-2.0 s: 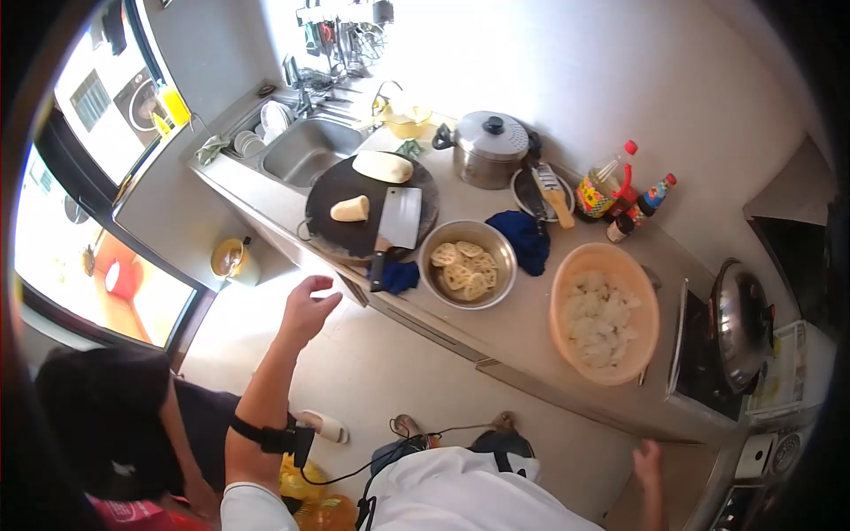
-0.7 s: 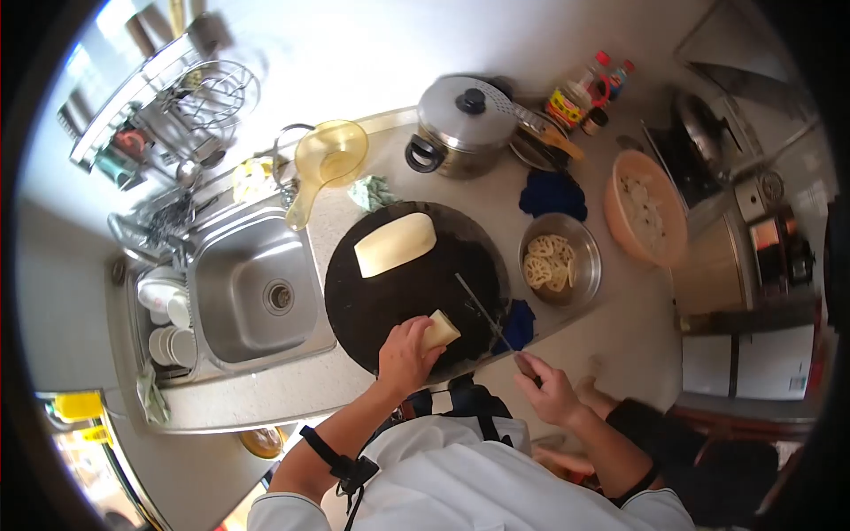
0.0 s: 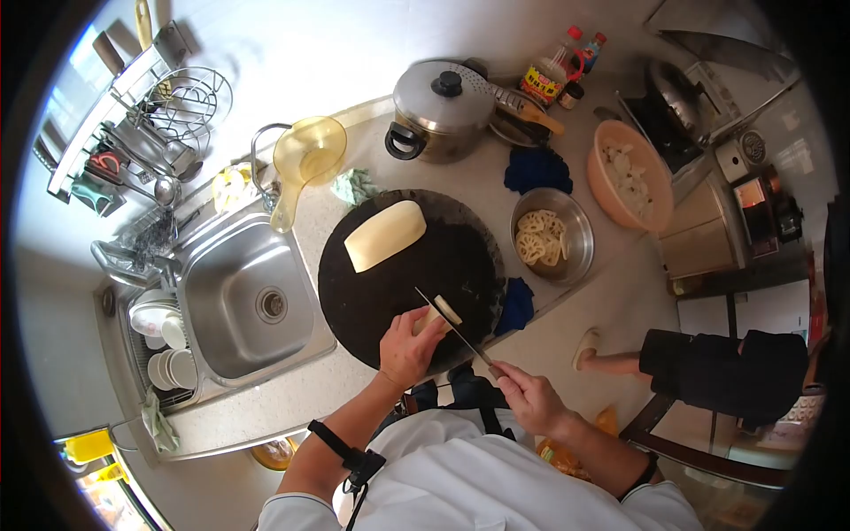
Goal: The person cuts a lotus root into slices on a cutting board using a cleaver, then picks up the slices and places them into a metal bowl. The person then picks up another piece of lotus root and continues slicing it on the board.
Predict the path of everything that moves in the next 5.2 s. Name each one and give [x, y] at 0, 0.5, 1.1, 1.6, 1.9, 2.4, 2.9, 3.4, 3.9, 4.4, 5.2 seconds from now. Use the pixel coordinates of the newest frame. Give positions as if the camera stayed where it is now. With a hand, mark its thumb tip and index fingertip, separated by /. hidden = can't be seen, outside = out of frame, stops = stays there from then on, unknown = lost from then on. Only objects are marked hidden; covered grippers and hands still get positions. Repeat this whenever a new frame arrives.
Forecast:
steel cleaver: [454, 329] [459, 317] [465, 310] [461, 316] [455, 312] [457, 316] [452, 308] [455, 314] [446, 316] [443, 304] [581, 286]
lotus root slice: hidden hidden hidden hidden hidden hidden hidden [450, 317] [450, 317] [454, 310] [562, 246]
left hand: [440, 338]/[441, 321] [442, 334]/[449, 317] [443, 335]/[445, 319] [443, 335]/[445, 320] [443, 336]/[445, 321] [443, 334]/[441, 321] [445, 335]/[443, 322] [440, 338]/[437, 323] [438, 337]/[440, 322] [437, 332]/[428, 313] [574, 271]/[580, 258]
right hand: [502, 382]/[495, 364] [501, 368]/[493, 355] [509, 362]/[498, 350] [504, 365]/[495, 355] [492, 354]/[484, 354] [500, 365]/[491, 356] [487, 349]/[483, 355] [499, 360]/[489, 358] [485, 359]/[477, 358] [484, 341]/[480, 334] [581, 327]/[598, 298]

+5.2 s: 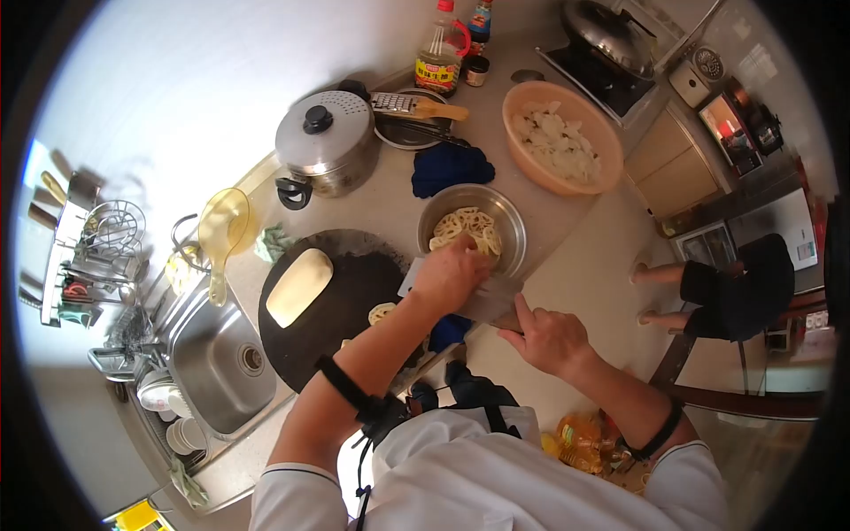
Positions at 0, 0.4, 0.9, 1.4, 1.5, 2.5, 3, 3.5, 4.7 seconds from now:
steel cleaver: [481, 300] [471, 296] [506, 298] [409, 364] [396, 367] [359, 361] [353, 360] [354, 366] [358, 358]
short peeled lotus root piece: hidden hidden [366, 340] [366, 340] [345, 363] [321, 361] [326, 364] stops
lotus root slice: [382, 315] [388, 317] [419, 298] hidden hidden hidden hidden hidden hidden
left hand: [484, 278]/[488, 261] [396, 327]/[382, 290] [434, 314]/[419, 301] [340, 360]/[324, 350] [344, 371]/[326, 362] [354, 368]/[344, 360] stops
right hand: [505, 338]/[523, 299] [512, 344]/[523, 312] [540, 350]/[545, 323] [468, 394]/[461, 377] [452, 400]/[447, 383] [403, 397]/[402, 383] [403, 394]/[403, 381] [405, 403]/[404, 391] [399, 390]/[401, 381]

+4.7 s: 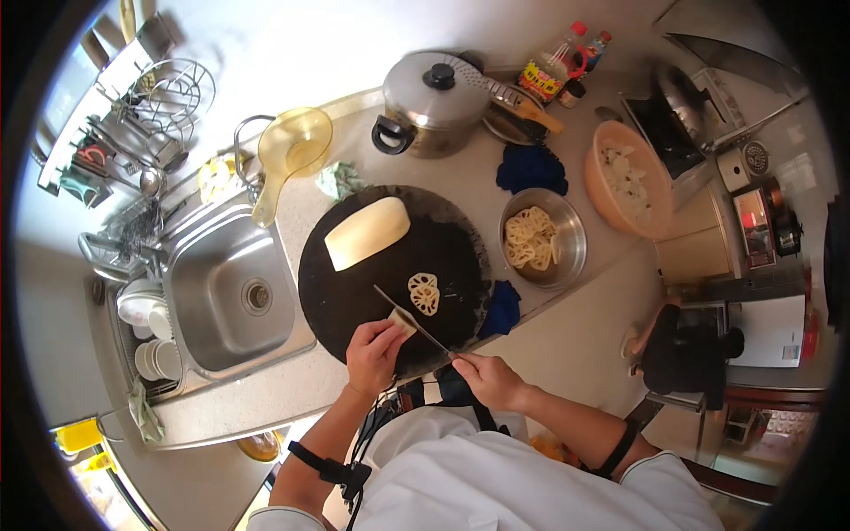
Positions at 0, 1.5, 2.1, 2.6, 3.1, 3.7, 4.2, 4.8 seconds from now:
steel cleaver: [416, 324] [409, 330] [405, 337] [402, 338] [408, 325] [401, 339] [399, 335] [402, 326]
short peeled lotus root piece: [400, 324] [396, 329] [391, 333] [388, 331] [390, 327] [386, 333] stops
right hand: [456, 366]/[451, 358] [457, 377]/[452, 369] [447, 382]/[442, 372] [450, 387]/[444, 375] [445, 371]/[442, 369] [442, 384]/[439, 376] [445, 384]/[440, 375] [440, 372]/[440, 371]

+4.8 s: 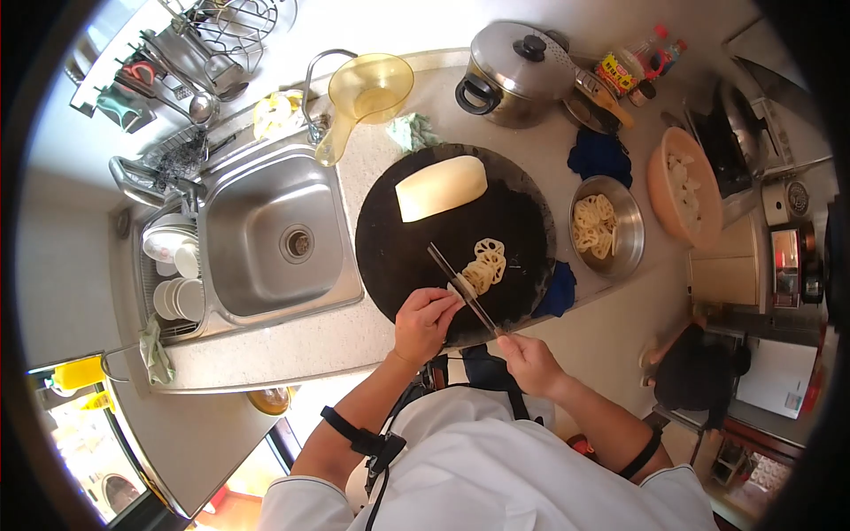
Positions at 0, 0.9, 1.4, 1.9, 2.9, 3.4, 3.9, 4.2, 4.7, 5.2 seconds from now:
steel cleaver: [465, 291] [460, 286] [482, 296] [506, 307] [482, 319] [460, 296] [496, 293] [511, 326] [548, 263] [544, 282]
bunch of lotus root slices: [483, 267] [483, 267] [483, 267] [483, 267] [483, 267] [483, 267] [483, 267] [483, 267] [483, 267] [525, 250]
left hand: [458, 306]/[455, 299] [460, 305]/[456, 299] [451, 298]/[450, 291] [465, 304]/[464, 295] [457, 304]/[453, 298] [452, 303]/[450, 298] [395, 281]/[388, 274] [483, 311]/[489, 299] [501, 299]/[479, 251] [546, 265]/[539, 239]
right hand: [499, 344]/[494, 344] [492, 342]/[486, 345] [526, 357]/[537, 326] [541, 357]/[531, 377] [517, 370]/[506, 369] [495, 349]/[487, 354] [529, 358]/[553, 315] [544, 376]/[560, 336] [576, 306]/[564, 328] [573, 316]/[577, 357]

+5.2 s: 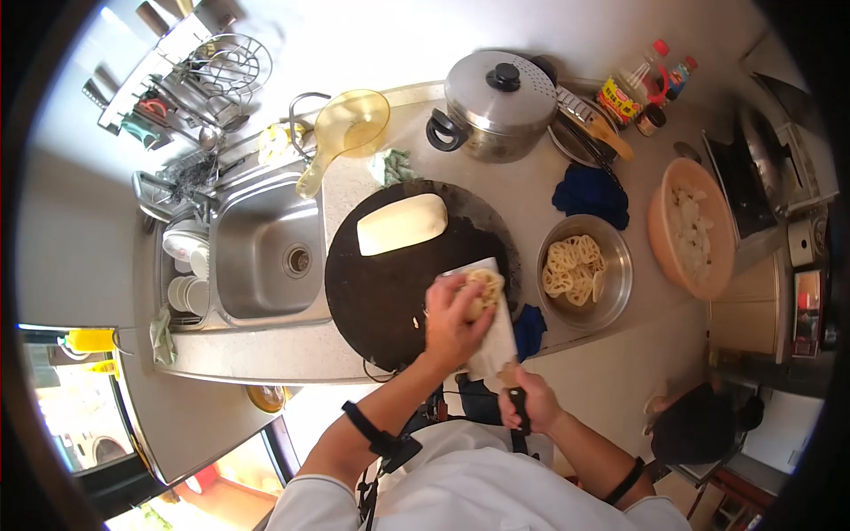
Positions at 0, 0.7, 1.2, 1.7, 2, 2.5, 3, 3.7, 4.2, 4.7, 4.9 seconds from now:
steel cleaver: [489, 328] [557, 312] [466, 348] [591, 347] [635, 344] [638, 337] [476, 337] [435, 300] stops
bunch of lotus root slices: [481, 292] [574, 273] stops
small lotus root scrap: [417, 321] [417, 321] [423, 318] [562, 290] hidden hidden hidden hidden hidden hidden hidden
pair of black chopsticks: hidden hidden hidden hidden [606, 149] [606, 149] [606, 149] [596, 131] [600, 136] [593, 193] [454, 143]
left hand: [494, 310]/[485, 283] [431, 332]/[414, 305] [426, 326]/[423, 313] [556, 302]/[559, 286] [544, 285]/[531, 271] [556, 282]/[542, 283] [410, 259]/[404, 250] [313, 364]/[310, 349] [325, 369]/[310, 352] [336, 189]/[312, 192] [359, 187]/[343, 192]
right hand: [521, 366]/[517, 409] [589, 369]/[575, 382] [513, 374]/[519, 412] [611, 400]/[598, 435] [644, 407]/[621, 427] [641, 404]/[621, 420] [514, 398]/[522, 367] [597, 157]/[602, 151] [608, 162]/[610, 163] [589, 195]/[595, 198] [486, 182]/[500, 180]

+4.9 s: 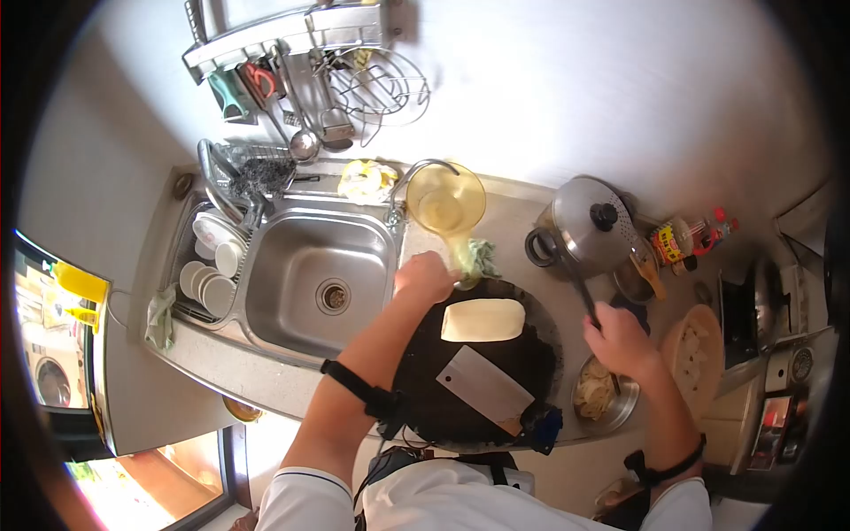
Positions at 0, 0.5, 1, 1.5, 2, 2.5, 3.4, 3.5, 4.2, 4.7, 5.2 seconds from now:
steel cleaver: [487, 388] [487, 388] [487, 388] [487, 388] [490, 392] [511, 435] [497, 406] [485, 404] [478, 398] [486, 392] [494, 390]
long peeled lotus root piece: [483, 320] [483, 320] [483, 320] [483, 320] [487, 318] [488, 311] [480, 400] [482, 397] [483, 394] stops
pair of black chopsticks: [582, 289] [440, 190] [422, 192] [438, 202] stops
left hand: [457, 274]/[434, 268] [397, 283]/[387, 269] [306, 397]/[304, 383] [349, 388]/[351, 364] [480, 346]/[486, 300] [479, 346]/[509, 299] [493, 399]/[504, 387] [492, 409]/[507, 391] stops
right hand: [588, 324]/[596, 324] [473, 217]/[475, 216] [441, 218]/[460, 201] [605, 372]/[614, 360] [529, 449]/[531, 425] [533, 503]/[547, 477] [518, 476]/[519, 456] [512, 475]/[513, 455] [507, 473]/[504, 454] [512, 468]/[508, 449] [524, 465]/[513, 448]

